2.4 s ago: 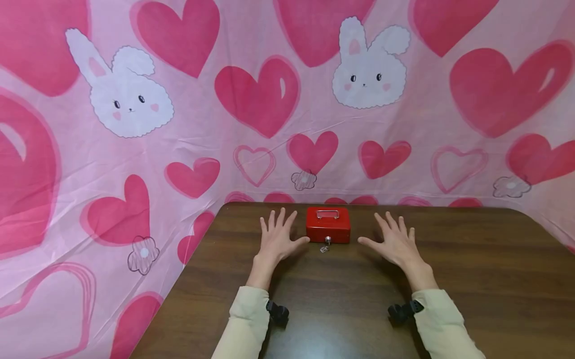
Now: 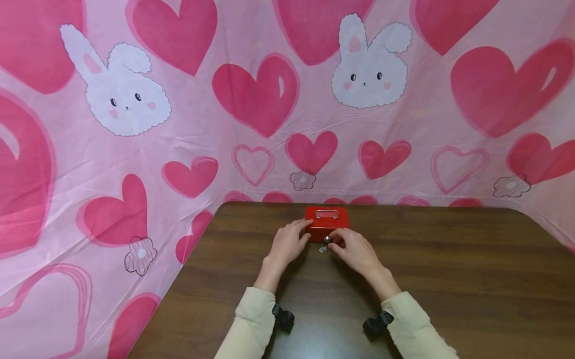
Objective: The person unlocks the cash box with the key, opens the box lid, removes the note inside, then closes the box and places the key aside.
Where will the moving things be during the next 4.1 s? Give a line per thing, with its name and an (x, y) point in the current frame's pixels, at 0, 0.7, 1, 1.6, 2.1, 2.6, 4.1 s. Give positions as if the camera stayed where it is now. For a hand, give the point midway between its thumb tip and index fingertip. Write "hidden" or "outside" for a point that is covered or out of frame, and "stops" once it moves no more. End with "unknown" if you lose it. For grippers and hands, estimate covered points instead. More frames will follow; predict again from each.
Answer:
right hand: (330, 244) (327, 246) (330, 246) (330, 246) (330, 246) (342, 234) (349, 233)

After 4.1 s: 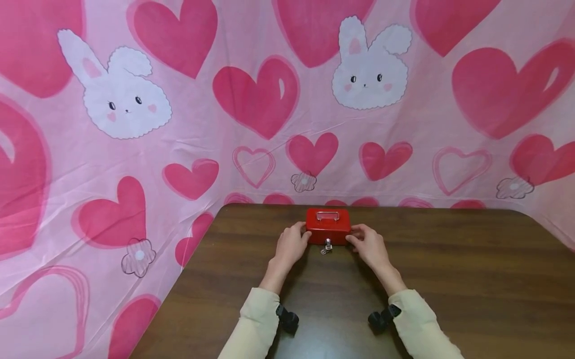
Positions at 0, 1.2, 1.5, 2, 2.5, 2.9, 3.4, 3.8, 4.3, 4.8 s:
left hand: (309, 229) (309, 213) (309, 209) (308, 204) (309, 201) (310, 200) (307, 210) (305, 219) (309, 226) (308, 228)
right hand: (350, 234) (352, 218) (352, 214) (352, 208) (349, 203) (348, 202) (353, 209) (350, 222) (348, 227) (347, 230)

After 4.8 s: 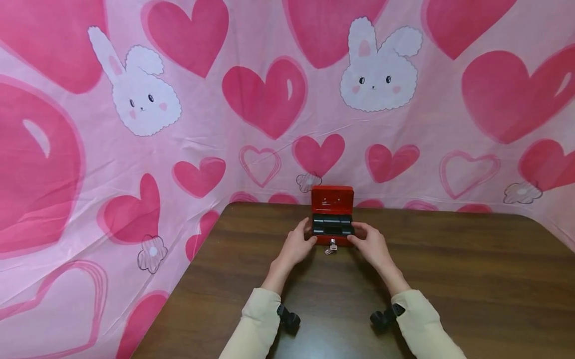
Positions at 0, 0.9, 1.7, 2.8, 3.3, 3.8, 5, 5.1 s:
black plastic coin tray: (332, 224) (331, 225) (338, 222) (363, 220) (372, 221) (381, 222) (375, 227) (374, 227)
right hand: (352, 231) (349, 233) (356, 229) (382, 226) (392, 226) (401, 228) (394, 234) (394, 234)

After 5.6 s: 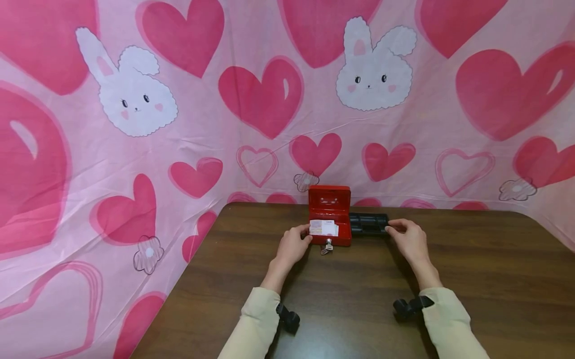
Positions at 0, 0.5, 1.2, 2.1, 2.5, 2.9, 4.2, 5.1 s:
right hand: (391, 226) (385, 223) (365, 223) (339, 224) (335, 227) (334, 228) (330, 225) (341, 216)

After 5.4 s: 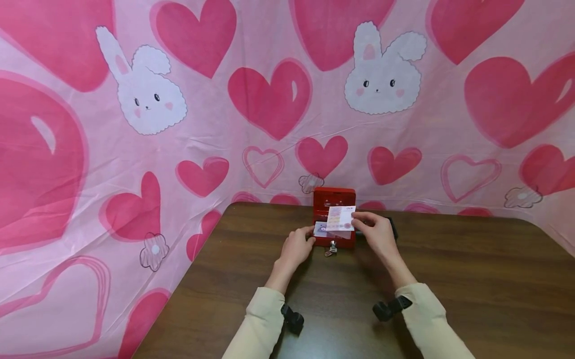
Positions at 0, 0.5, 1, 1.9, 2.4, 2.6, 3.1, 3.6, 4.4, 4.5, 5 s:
folded pink and white banknote: (341, 218) (356, 217) (367, 218) (377, 249) (376, 256) stops
right hand: (354, 217) (370, 217) (382, 215) (389, 240) (388, 249) (390, 250) (387, 239) (374, 232) (354, 225) (351, 225) (340, 226)

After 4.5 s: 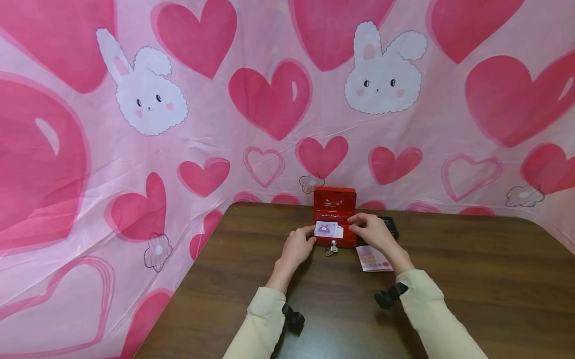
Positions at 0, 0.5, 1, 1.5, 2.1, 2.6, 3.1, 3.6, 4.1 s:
folded purple banknote: (327, 229) (327, 229) (326, 230) (323, 230) (325, 224) (333, 219) (346, 221) (358, 223) (374, 224)
right hand: (351, 225) (340, 226) (335, 231) (332, 228) (335, 221) (345, 216) (359, 218) (372, 218) (388, 219)

